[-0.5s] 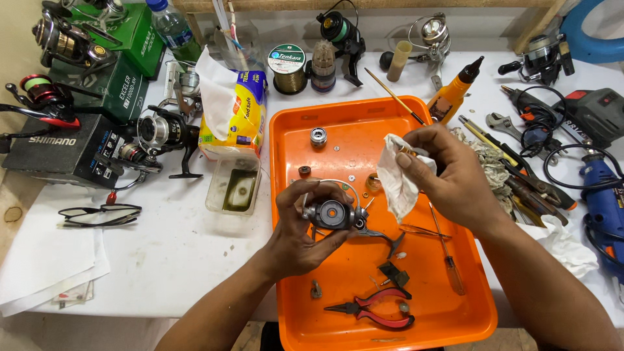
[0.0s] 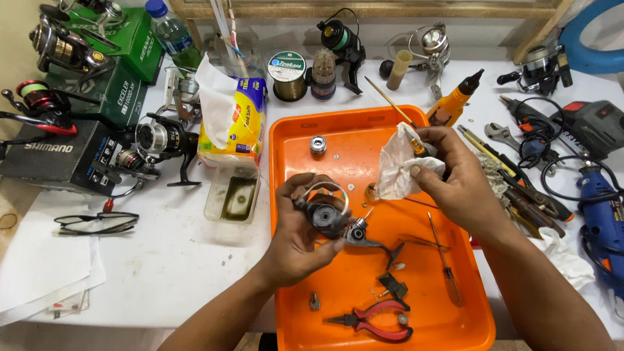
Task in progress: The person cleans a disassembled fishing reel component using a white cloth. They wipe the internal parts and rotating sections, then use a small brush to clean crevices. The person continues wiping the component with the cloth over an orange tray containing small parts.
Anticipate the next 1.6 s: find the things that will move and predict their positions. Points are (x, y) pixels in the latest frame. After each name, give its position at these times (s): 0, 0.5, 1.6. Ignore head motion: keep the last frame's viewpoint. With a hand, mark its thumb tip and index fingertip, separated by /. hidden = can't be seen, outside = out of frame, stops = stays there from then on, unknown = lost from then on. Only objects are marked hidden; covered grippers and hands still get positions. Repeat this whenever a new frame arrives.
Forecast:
fishing reel rotor with wire bail: (325, 214) (298, 193) (301, 191)
crumpled white cloth: (402, 166) (397, 153) (404, 171)
left hand: (345, 246)/(311, 179) (293, 203)/(292, 161) (307, 220)/(303, 166)
right hand: (415, 168)/(415, 139) (400, 173)/(406, 136) (422, 151)/(412, 129)

